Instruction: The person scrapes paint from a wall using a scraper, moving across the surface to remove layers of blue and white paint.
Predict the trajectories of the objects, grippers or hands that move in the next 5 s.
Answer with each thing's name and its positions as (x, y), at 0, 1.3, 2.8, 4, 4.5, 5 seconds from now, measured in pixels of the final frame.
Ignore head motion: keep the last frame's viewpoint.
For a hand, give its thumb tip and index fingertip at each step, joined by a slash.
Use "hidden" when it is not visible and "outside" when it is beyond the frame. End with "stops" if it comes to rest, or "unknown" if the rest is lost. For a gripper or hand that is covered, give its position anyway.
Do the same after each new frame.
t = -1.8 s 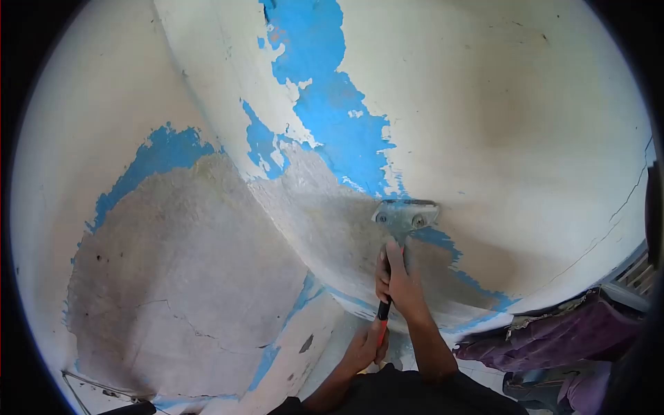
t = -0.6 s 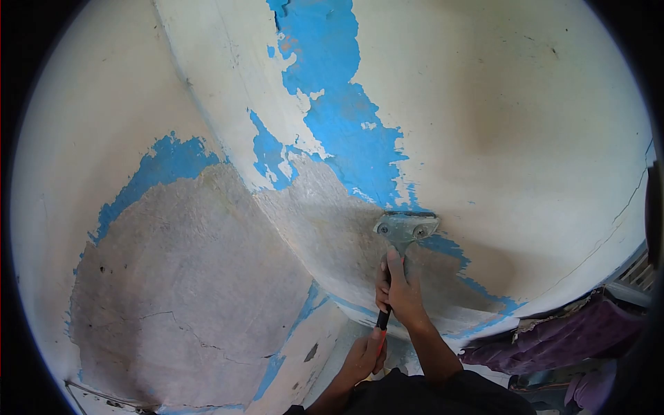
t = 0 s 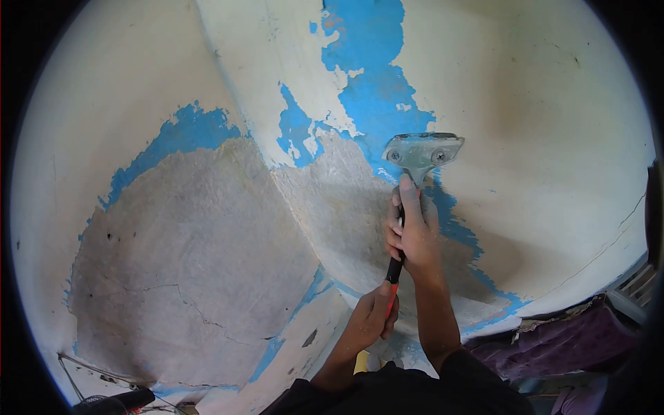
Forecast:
paint scraper with orange and black handle: (404, 207) (323, 180) (283, 111) (292, 21) (329, 174) (338, 188)
left hand: (385, 284)/(394, 311) (320, 245)/(340, 275) (285, 172)/(313, 207) (287, 87)/(326, 138) (329, 230)/(356, 257) (330, 248)/(344, 283)
right hand: (405, 181)/(397, 208) (308, 147)/(312, 174) (276, 104)/(277, 128) (290, 4)/(284, 40) (324, 176)/(322, 197) (332, 190)/(327, 210)

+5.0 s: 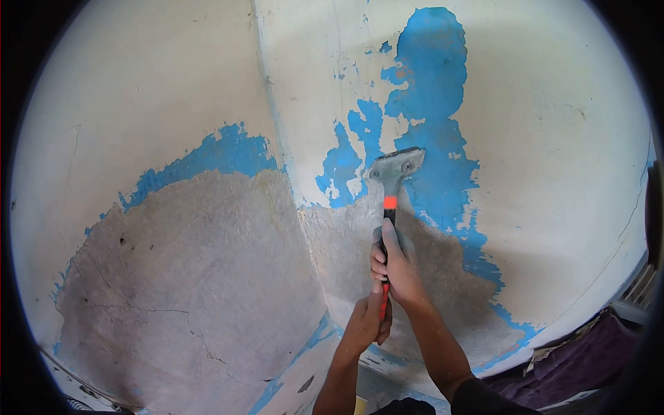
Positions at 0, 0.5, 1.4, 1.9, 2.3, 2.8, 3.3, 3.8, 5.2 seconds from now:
paint scraper with orange and black handle: (389, 225) (392, 251) (399, 246) (402, 251) (402, 255) (399, 248) (401, 244) (398, 232) (383, 234)
left hand: (376, 283)/(385, 318) (372, 303)/(378, 340) (379, 296)/(390, 332) (377, 303)/(383, 340) (378, 304)/(383, 341) (373, 299)/(378, 335) (376, 296)/(381, 332) (374, 285)/(381, 324) (358, 282)/(361, 321)
right hand: (388, 226)/(378, 246) (390, 249)/(379, 266) (397, 243)/(387, 261) (400, 248)/(390, 266) (400, 249)/(392, 268) (395, 242)/(389, 262) (395, 236)/(391, 257) (391, 224)/(388, 247) (375, 226)/(371, 248)

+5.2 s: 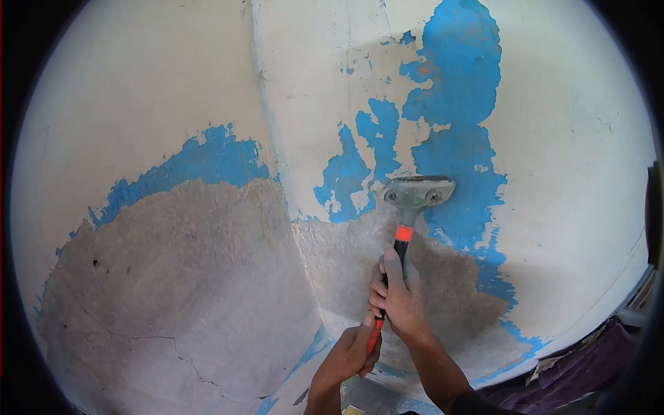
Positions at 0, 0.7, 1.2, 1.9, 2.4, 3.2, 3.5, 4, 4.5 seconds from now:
paint scraper with orange and black handle: (396, 257) (402, 216) (398, 213) (397, 192) (376, 267) (361, 248) (369, 215) (357, 183) (329, 136)
left hand: (367, 311)/(370, 352) (365, 280)/(366, 329) (364, 279)/(365, 325) (370, 265)/(385, 312) (361, 317)/(380, 346) (343, 296)/(348, 331) (342, 272)/(346, 312) (339, 245)/(357, 287) (320, 186)/(350, 232)
right hand: (389, 250)/(383, 274) (396, 207)/(386, 234) (394, 203)/(385, 229) (390, 178)/(385, 207) (368, 264)/(371, 287) (354, 242)/(352, 266) (364, 203)/(357, 229) (347, 172)/(346, 199) (318, 120)/(322, 141)

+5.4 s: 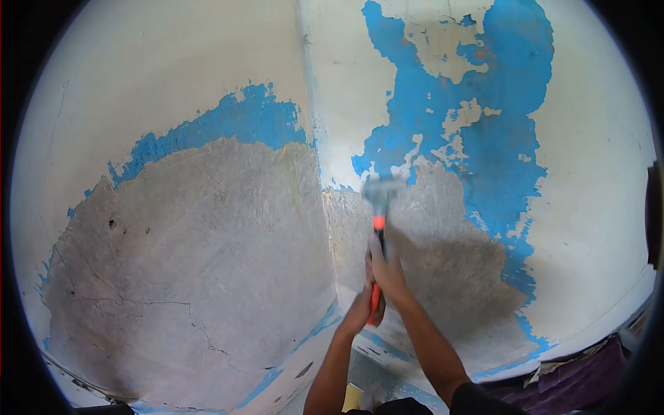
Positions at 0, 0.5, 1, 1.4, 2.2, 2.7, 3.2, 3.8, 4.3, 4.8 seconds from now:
paint scraper with orange and black handle: (378, 240) (355, 208) (362, 251) (353, 222) (411, 302) (418, 310) (418, 306) (437, 299) (438, 309) (454, 312)
left hand: (366, 280)/(376, 309) (340, 249)/(357, 284) (348, 284)/(358, 316) (336, 262)/(346, 298) (388, 350)/(396, 353) (394, 345)/(388, 368) (390, 341)/(378, 366) (409, 337)/(400, 363) (414, 346)/(404, 372) (428, 348)/(417, 378)
right hand: (372, 238)/(372, 260) (346, 200)/(348, 221) (353, 241)/(355, 261) (345, 214)/(346, 235) (429, 290)/(404, 306) (436, 297)/(413, 315) (435, 287)/(414, 307) (463, 276)/(436, 301) (457, 291)/(436, 314) (475, 292)/(453, 316)

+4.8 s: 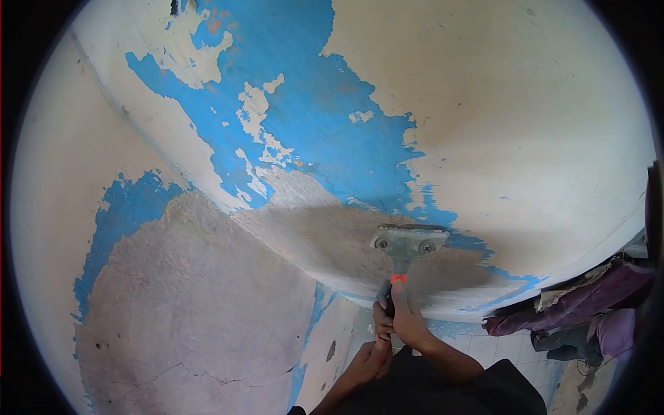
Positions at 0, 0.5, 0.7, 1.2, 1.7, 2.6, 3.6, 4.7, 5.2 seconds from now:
paint scraper with orange and black handle: (392, 296) (397, 299) (398, 293) (397, 294) (381, 296) (368, 294) (367, 290) (364, 288) (366, 279)
left hand: (380, 336)/(383, 364) (381, 340)/(386, 367) (381, 336)/(387, 364) (380, 338)/(384, 367) (368, 341)/(383, 364) (357, 338)/(372, 359) (355, 337)/(373, 359) (350, 336)/(371, 358) (354, 331)/(375, 354)
right hand: (398, 279)/(386, 306) (398, 282)/(391, 309) (398, 279)/(391, 305) (402, 278)/(390, 304) (382, 280)/(375, 308) (365, 275)/(365, 305) (363, 274)/(361, 304) (358, 271)/(359, 302) (362, 261)/(362, 296)

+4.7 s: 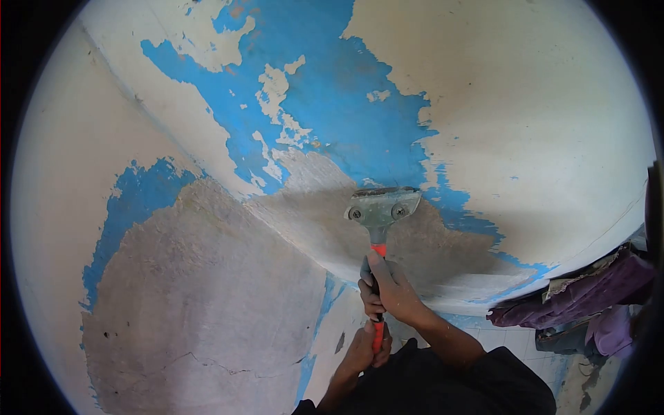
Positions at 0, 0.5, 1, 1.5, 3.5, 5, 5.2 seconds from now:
paint scraper with orange and black handle: (378, 272) (381, 262) (384, 275) (386, 280) (383, 268) (391, 263) (390, 274)
left hand: (364, 321)/(383, 344) (368, 315)/(388, 340) (369, 322)/(384, 347) (372, 325)/(387, 351) (370, 316)/(387, 343) (378, 317)/(398, 342) (379, 322)/(400, 347)
right hand: (373, 252)/(373, 285) (377, 240)/(377, 277) (383, 255)/(380, 287) (385, 260)/(385, 291) (376, 251)/(381, 284) (383, 248)/(389, 281) (383, 254)/(386, 287)

